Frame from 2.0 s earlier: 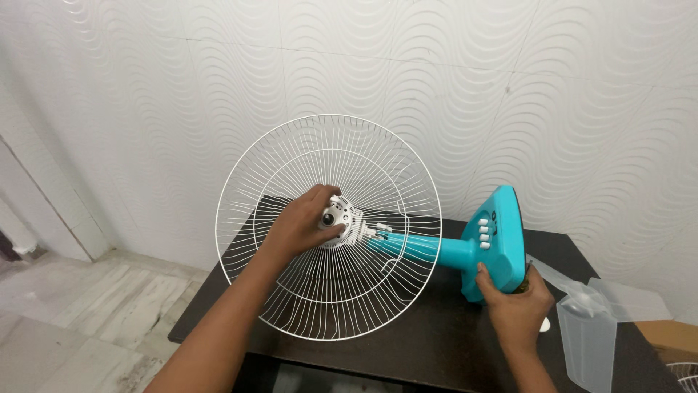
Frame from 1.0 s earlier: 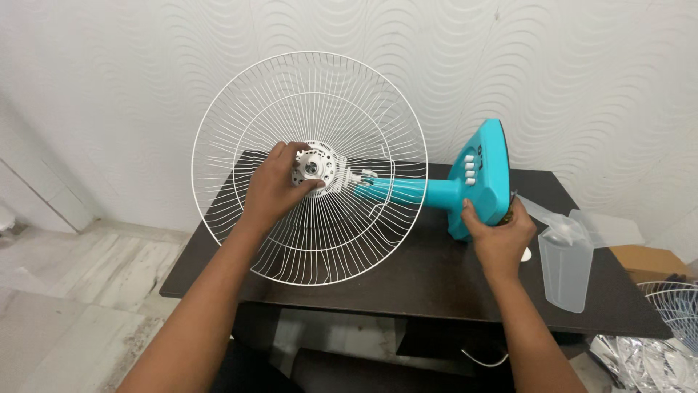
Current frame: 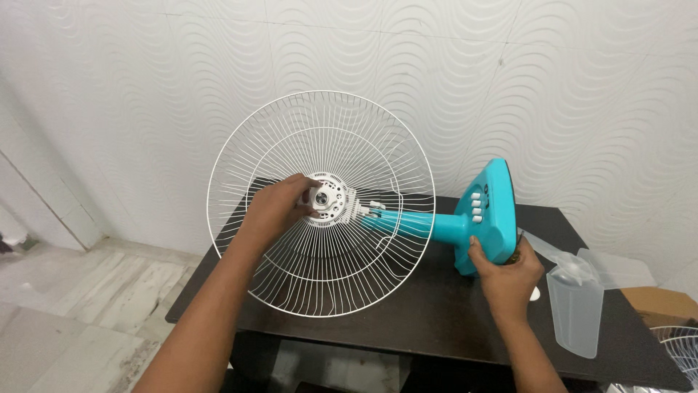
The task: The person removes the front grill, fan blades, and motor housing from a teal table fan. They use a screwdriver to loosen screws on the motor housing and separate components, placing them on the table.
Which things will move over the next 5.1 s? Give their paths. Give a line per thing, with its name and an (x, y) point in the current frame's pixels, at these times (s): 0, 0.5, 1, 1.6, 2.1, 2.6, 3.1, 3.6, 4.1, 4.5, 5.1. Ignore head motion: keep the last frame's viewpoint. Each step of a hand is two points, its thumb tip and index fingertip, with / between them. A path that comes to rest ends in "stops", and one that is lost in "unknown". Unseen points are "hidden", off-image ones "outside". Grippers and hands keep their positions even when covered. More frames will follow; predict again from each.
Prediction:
left hand: (317, 218)/(317, 190) (335, 221)/(305, 208) (333, 215)/(327, 185) (340, 208)/(315, 190) (318, 221)/(313, 189) (330, 221)/(312, 193) (327, 218)/(328, 194) (329, 223)/(332, 197) (331, 217)/(326, 194) (329, 215)/(324, 192) (336, 199)/(315, 185)

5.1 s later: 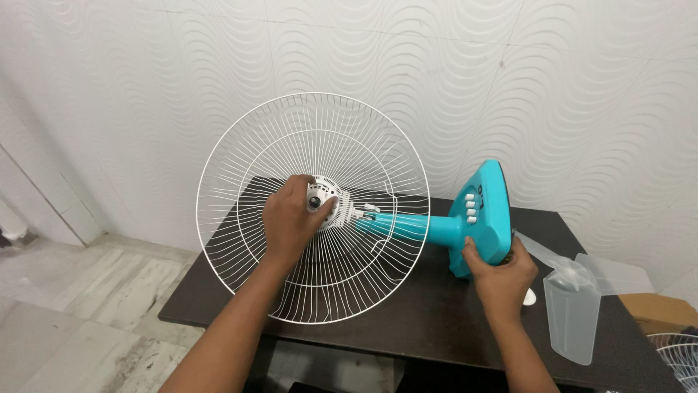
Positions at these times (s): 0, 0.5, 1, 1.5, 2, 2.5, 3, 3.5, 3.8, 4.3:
left hand: (335, 200)/(313, 186) (326, 218)/(304, 193) (322, 219)/(315, 188) (313, 223)/(305, 197) (321, 224)/(328, 198) (332, 203)/(315, 185) (311, 223)/(307, 194) (329, 215)/(308, 203) (328, 205)/(304, 203) (323, 218)/(296, 205)

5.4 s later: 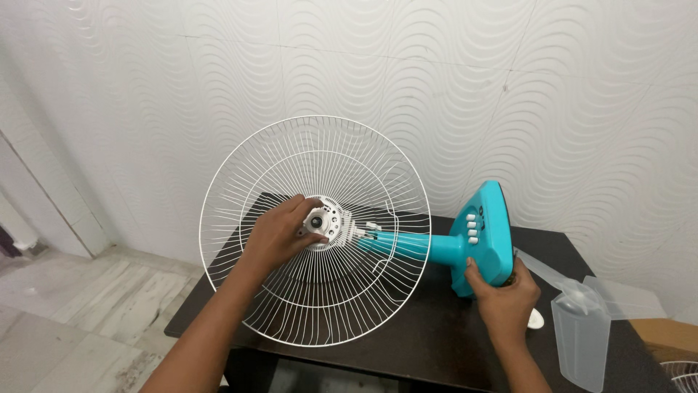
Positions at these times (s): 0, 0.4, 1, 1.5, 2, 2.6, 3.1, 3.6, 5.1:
white wire fan grill: (315, 228) (315, 228) (315, 228) (315, 228) (315, 228) (315, 228) (315, 228) (315, 228) (312, 253)
left hand: (327, 241)/(317, 208) (338, 229)/(316, 216) (323, 242)/(305, 219) (335, 230)/(304, 233) (326, 238)/(323, 208) (334, 211)/(317, 204) (307, 237)/(324, 209) (331, 241)/(301, 227) (324, 234)/(314, 238)
right hand: (468, 261)/(488, 258) (470, 262)/(488, 256) (469, 260)/(488, 254) (470, 259)/(489, 253) (469, 258)/(488, 253) (470, 253)/(487, 251) (469, 255)/(487, 253) (469, 258)/(488, 257) (451, 259)/(475, 260)

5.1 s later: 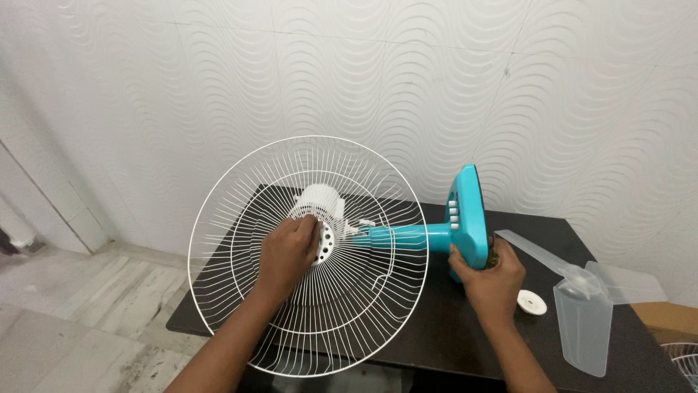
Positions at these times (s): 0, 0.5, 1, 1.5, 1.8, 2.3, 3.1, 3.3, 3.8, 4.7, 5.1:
white wire fan grill: (309, 249) (312, 261) (309, 264) (310, 267) (310, 267) (310, 268) (311, 266) (309, 265) (300, 257) (304, 255) (319, 266)
white grill lock nut: hidden (316, 248) (309, 248) (309, 253) (307, 253) (305, 256) (303, 260) (297, 263) stops
round white blade cap: (531, 302) (531, 302) (531, 302) (531, 302) (531, 302) (531, 302) (531, 302) (531, 302) (531, 302) (539, 250) (360, 260)
yellow-handled screwdriver: (492, 259) (490, 257) (490, 255) (481, 254) (481, 254) (487, 259) (433, 272) (437, 271) (437, 258) (555, 274) (372, 278)
left hand: (321, 228)/(311, 232) (332, 247)/(319, 238) (335, 255)/(318, 239) (334, 255)/(320, 242) (333, 255)/(319, 238) (331, 258)/(315, 234) (324, 252)/(309, 227) (288, 231)/(267, 212) (180, 244)/(196, 239) (192, 269)/(213, 258) (207, 285)/(221, 277)
right hand: (451, 248)/(475, 248) (450, 248)/(477, 244) (453, 246)/(484, 238) (448, 246)/(479, 239) (447, 244)/(482, 240) (455, 236)/(488, 233) (421, 269)/(410, 280) (424, 270)/(411, 280) (421, 253)/(407, 267) (531, 263)/(544, 259) (380, 275)/(371, 262)

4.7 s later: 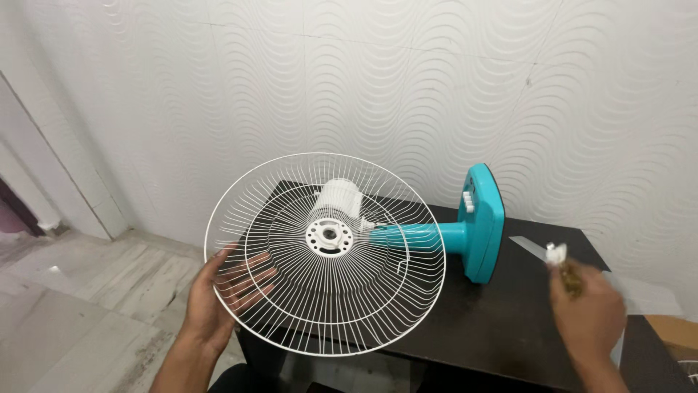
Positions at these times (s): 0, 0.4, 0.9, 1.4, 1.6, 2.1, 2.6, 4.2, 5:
teal fan body with white motor: (425, 237) (425, 237) (425, 237) (425, 237) (425, 237) (425, 237) (425, 237) (396, 239) (392, 242)
white wire fan grill: (327, 245) (343, 256) (346, 255) (413, 196) (518, 216) (677, 344) (631, 319) (590, 298) (598, 299)
round white blade cap: (556, 254) (382, 251) (672, 317) stops
translucent fan blades: (619, 295) (619, 295) (619, 295) (605, 293) (637, 312) outside (638, 312) (594, 289) (594, 289)
yellow-handled screwdriver: (571, 279) (391, 272) (626, 232) hidden hidden hidden outside (696, 364) (581, 314)
left hand: (223, 251)/(240, 244) (236, 267)/(247, 262) (227, 280)/(242, 273) (274, 237)/(289, 220) (371, 236)/(379, 220) (533, 320)/(510, 301) (530, 306)/(512, 300) (381, 248)/(375, 222) (379, 252)/(372, 225)
right hand: (547, 268)/(561, 264) (398, 269)/(391, 256) (610, 235)/(627, 242) (574, 318)/(625, 303) (603, 316)/(657, 302) (679, 329)/outside outside/(681, 348) outside outside

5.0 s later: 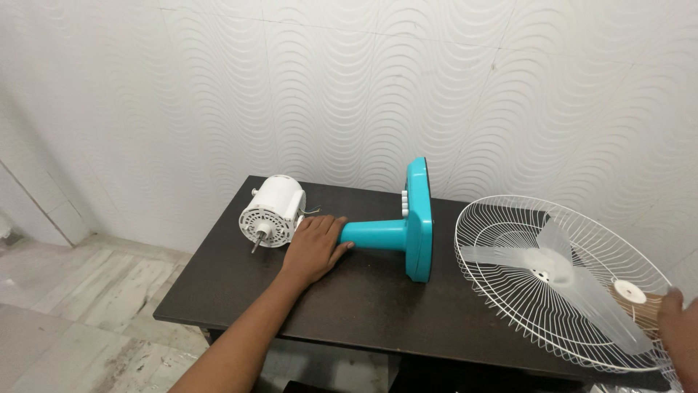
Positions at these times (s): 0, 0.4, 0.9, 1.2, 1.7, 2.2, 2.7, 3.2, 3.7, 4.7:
teal fan body with white motor: (361, 235) (361, 240) (369, 244) (362, 237) (358, 221) (353, 214) (348, 206) (355, 209) stops
yellow-handled screwdriver: (547, 293) (471, 266) (445, 232) (449, 222) (454, 256) (459, 289) (464, 321) (464, 316) (464, 312) (471, 320)
left hand: (351, 244)/(343, 217) (349, 253)/(343, 218) (301, 230)/(299, 204) (284, 242)/(294, 206) (288, 244)/(287, 209) (287, 244)/(284, 209) (279, 250)/(283, 208) (295, 238)/(292, 199) (327, 216)/(322, 204) (326, 205)/(312, 205)
right hand: (658, 305)/(679, 312) (436, 267)/(455, 224) (419, 247)/(439, 215) (422, 234)/(441, 211) (424, 252)/(450, 244) (407, 260)/(438, 240) (409, 264)/(440, 247) (395, 268)/(429, 250) (399, 268)/(429, 255) (415, 265)/(443, 260)

